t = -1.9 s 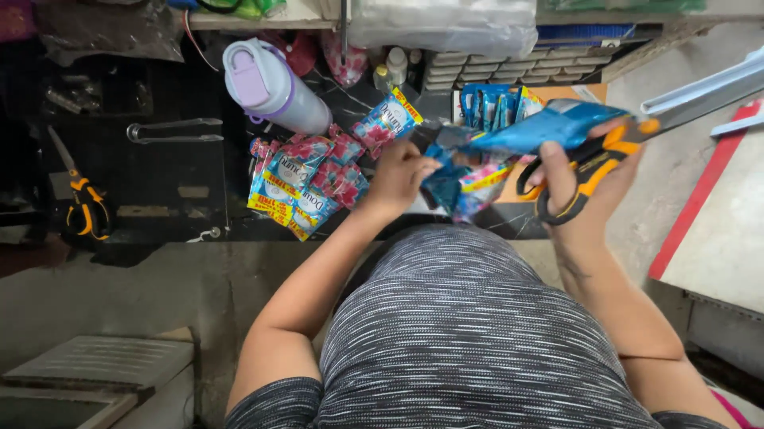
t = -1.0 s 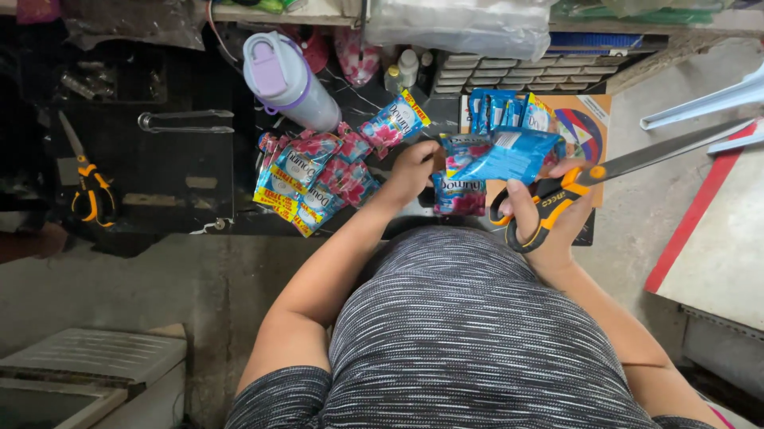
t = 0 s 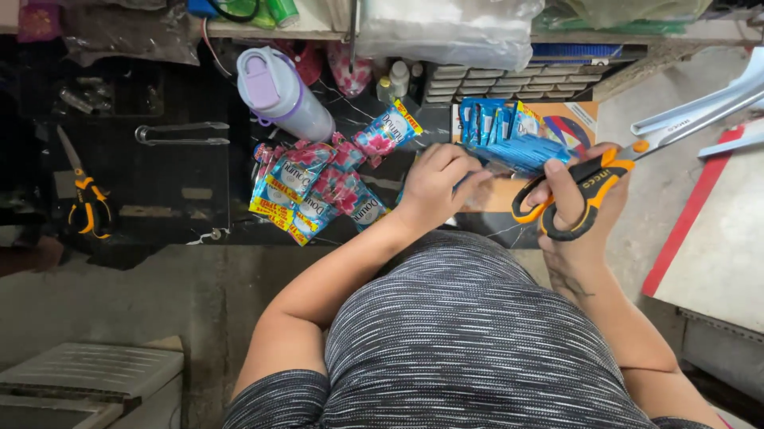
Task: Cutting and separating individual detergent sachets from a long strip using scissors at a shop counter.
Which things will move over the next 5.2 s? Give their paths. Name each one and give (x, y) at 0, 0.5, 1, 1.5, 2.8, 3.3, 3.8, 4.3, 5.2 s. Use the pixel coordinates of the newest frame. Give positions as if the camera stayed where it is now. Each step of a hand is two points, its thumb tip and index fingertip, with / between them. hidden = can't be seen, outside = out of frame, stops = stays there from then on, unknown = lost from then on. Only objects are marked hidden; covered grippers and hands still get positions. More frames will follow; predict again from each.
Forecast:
large orange and black scissors: (621, 158) (588, 155) (526, 177) (514, 191) (515, 179) (530, 179) (523, 182) (529, 181) (588, 217)
blue Downy sachet strip: (501, 157) (479, 169) (471, 166) (449, 184) (438, 186) (442, 185) (437, 187) (441, 183) (461, 140)
clear plastic scrap: hidden hidden hidden (427, 148) (205, 189) (183, 184) hidden hidden (198, 188)
left hand: (487, 173)/(478, 169) (472, 207)/(469, 213) (456, 156)/(463, 164) (417, 126)/(419, 134) (205, 182)/(144, 174) (170, 178)/(158, 171) (209, 182)/(207, 171) (226, 176)/(216, 173) (458, 174)/(459, 120)
right hand: (553, 160)/(588, 160) (521, 160)/(558, 152) (487, 183)/(512, 172) (474, 202)/(496, 191) (478, 201)/(498, 181) (491, 193)/(515, 175) (482, 199)/(504, 185) (491, 194)/(515, 179) (580, 270)/(560, 216)

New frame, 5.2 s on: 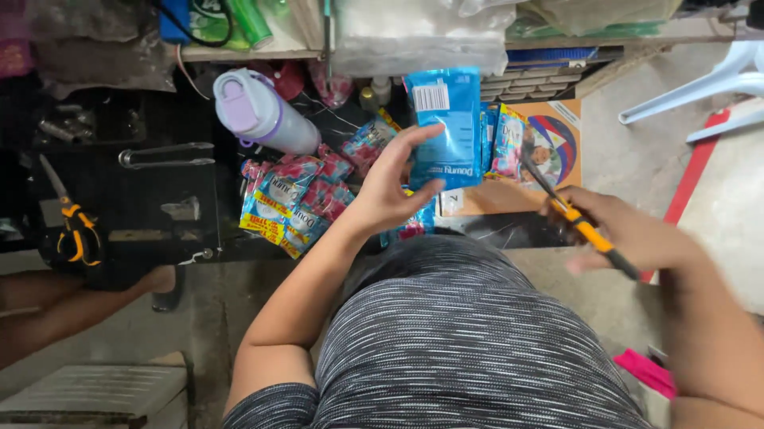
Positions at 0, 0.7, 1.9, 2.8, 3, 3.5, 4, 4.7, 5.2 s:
large orange and black scissors: (573, 217) (569, 205) (546, 210) (588, 131) (598, 134) (547, 209) (532, 210) (501, 198) (513, 186)
blue Downy sachet strip: (442, 149) (483, 152) (483, 164) (475, 163) (459, 136) (449, 167) (445, 173) (441, 204) (432, 193)
single blue Downy sachet: hidden hidden hidden hidden hidden hidden hidden (444, 161) (376, 158)
left hand: (441, 182)/(438, 130) (474, 196)/(475, 120) (482, 218)/(480, 126) (432, 191)/(433, 178) (432, 178)/(441, 155) (450, 193)/(450, 145) (448, 196)/(449, 150) (446, 206)/(439, 144) (383, 183)/(381, 161)
right hand: (567, 271)/(546, 217) (583, 263)/(560, 217) (560, 262)/(544, 223) (510, 150)/(545, 136) (545, 193)/(572, 135) (558, 265)/(541, 220) (540, 259)/(534, 222) (486, 241)/(483, 186) (466, 204)/(483, 183)

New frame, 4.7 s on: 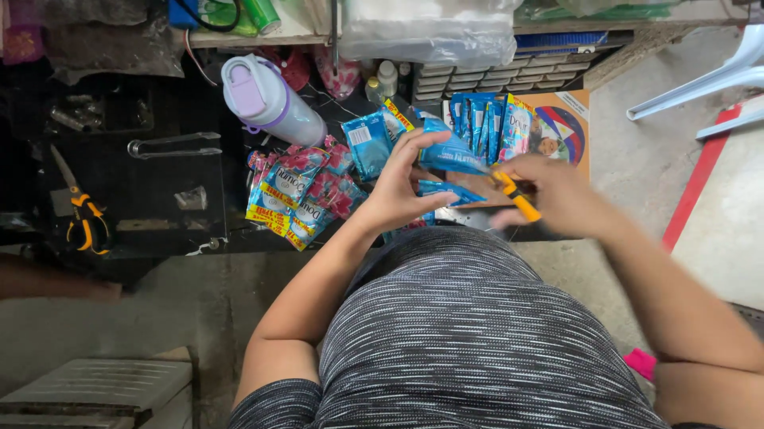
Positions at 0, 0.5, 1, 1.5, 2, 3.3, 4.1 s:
large orange and black scissors: (509, 188) (521, 174) (596, 140) (551, 194) (544, 194) (508, 183) (590, 105)
blue Downy sachet strip: (448, 194) (440, 182) (455, 127) (476, 135) (478, 138) (451, 193) (461, 149)
single blue Downy sachet: (451, 149) (383, 150) (373, 151) (373, 151) (373, 151) (373, 151) hidden
single blue Downy sachet: hidden hidden hidden hidden hidden (458, 106) (356, 134)
left hand: (453, 195)/(446, 133) (390, 175)/(388, 153) (452, 175)/(443, 136) (462, 186)/(466, 129) (465, 189)/(466, 131) (458, 203)/(449, 122) (438, 184)/(421, 162)
right hand: (494, 231)/(491, 177) (473, 193)/(491, 172) (560, 207)/(585, 165) (559, 243)/(536, 198) (554, 245)/(543, 205) (490, 221)/(486, 177) (519, 126)/(560, 105)

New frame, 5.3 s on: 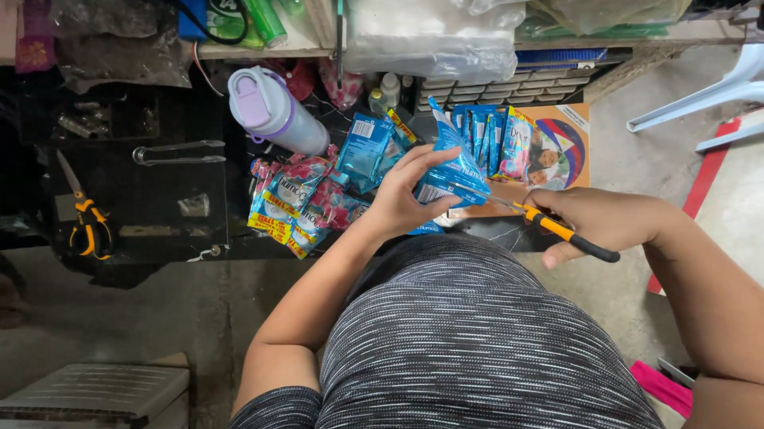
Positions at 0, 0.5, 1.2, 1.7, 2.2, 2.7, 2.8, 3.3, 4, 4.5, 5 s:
large orange and black scissors: (534, 216) (520, 212) (510, 199) (588, 120) (619, 130) (553, 220) (547, 217) (537, 217) (512, 210) (512, 195) (580, 124)
blue Downy sachet strip: (454, 176) (464, 189) (426, 215) (449, 167) (461, 157) (467, 170) (475, 173) (457, 196) (459, 219) (434, 197) (461, 159)
single blue Downy sachet: hidden hidden (414, 167) (355, 182) stops
single blue Downy sachet: hidden hidden hidden hidden hidden hidden hidden hidden (473, 164) (390, 166) hidden
left hand: (459, 199)/(458, 151) (465, 208)/(467, 155) (407, 183)/(414, 156) (442, 191)/(419, 145) (451, 186)/(458, 163) (453, 188)/(452, 139) (454, 191)/(455, 143) (452, 196)/(456, 149) (462, 207)/(464, 150) (407, 184)/(407, 167) (440, 204)/(417, 160)
right hand: (543, 266)/(533, 228) (523, 261)/(518, 218) (474, 216)/(483, 195) (522, 152)/(550, 128) (564, 189)/(583, 147) (573, 282)/(535, 228) (565, 275)/(530, 222) (549, 270)/(539, 233) (516, 263)/(512, 215) (472, 207)/(484, 192) (519, 144)/(538, 133)

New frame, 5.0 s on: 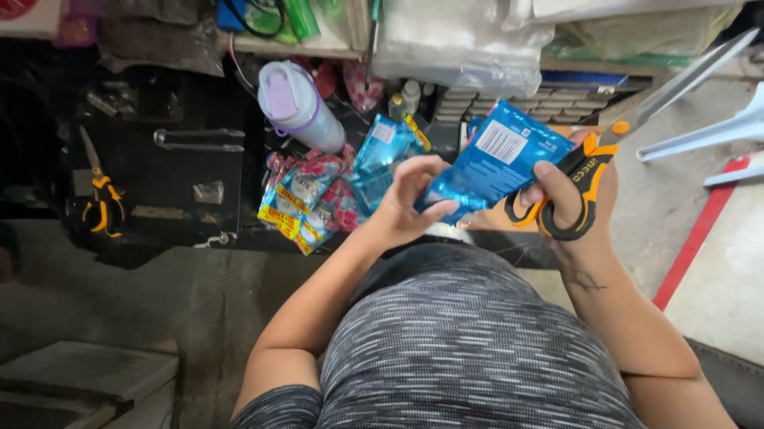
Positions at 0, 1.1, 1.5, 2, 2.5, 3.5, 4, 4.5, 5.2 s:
large orange and black scissors: (603, 143) (518, 233) (508, 230) (504, 230) (527, 179) (515, 214) (583, 189) (527, 264) (569, 200)
blue Downy sachet strip: (495, 161) (474, 167) (486, 170) (429, 219) (386, 199) stops
folded Downy sachet strip: (554, 162) (554, 162) (554, 162) (554, 162) (554, 162) (546, 175) (530, 164) (529, 193) (587, 172)
single blue Downy sachet: hidden hidden hidden (488, 127) (408, 138) stops
left hand: (455, 210)/(437, 164) (456, 203)/(467, 150) (464, 208)/(477, 155) (452, 211)/(458, 144) (417, 190)/(395, 156) (485, 188)/(478, 158) (473, 175)/(475, 176) (480, 227)/(457, 235) (487, 193)/(484, 164)
right hand: (541, 157)/(559, 148) (518, 283)/(517, 247) (500, 288)/(500, 233) (502, 282)/(498, 234) (508, 195)/(534, 174) (491, 219)/(507, 209) (537, 194)/(566, 185) (492, 267)/(506, 262) (517, 226)/(537, 208)

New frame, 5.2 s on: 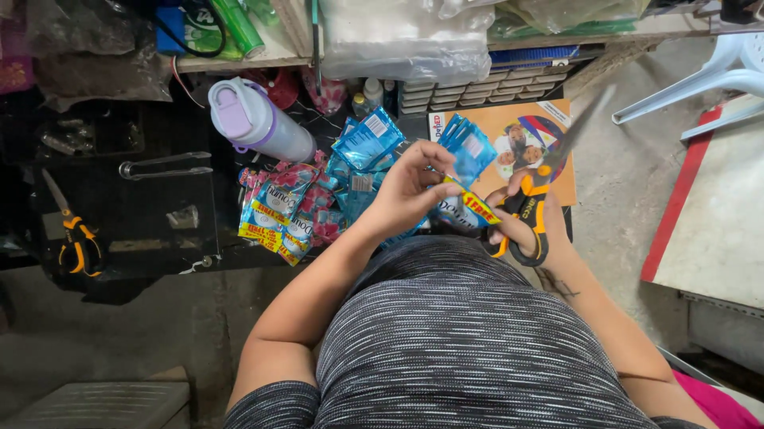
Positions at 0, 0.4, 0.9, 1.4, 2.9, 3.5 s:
large orange and black scissors: (538, 181) (554, 192) (625, 121) (544, 218) (540, 214) (507, 210)
folded Downy sachet strip: (466, 185) (479, 186) hidden (442, 171) hidden (399, 197)
left hand: (457, 185)/(450, 156) (453, 190)/(444, 154) (457, 202)/(466, 172) (448, 198)/(447, 142) (459, 211)/(464, 149) (443, 212)/(438, 132)
right hand: (491, 213)/(509, 193) (493, 209)/(522, 192) (554, 161)/(590, 139) (557, 277)/(536, 229) (549, 270)/(548, 230) (514, 259)/(504, 216)

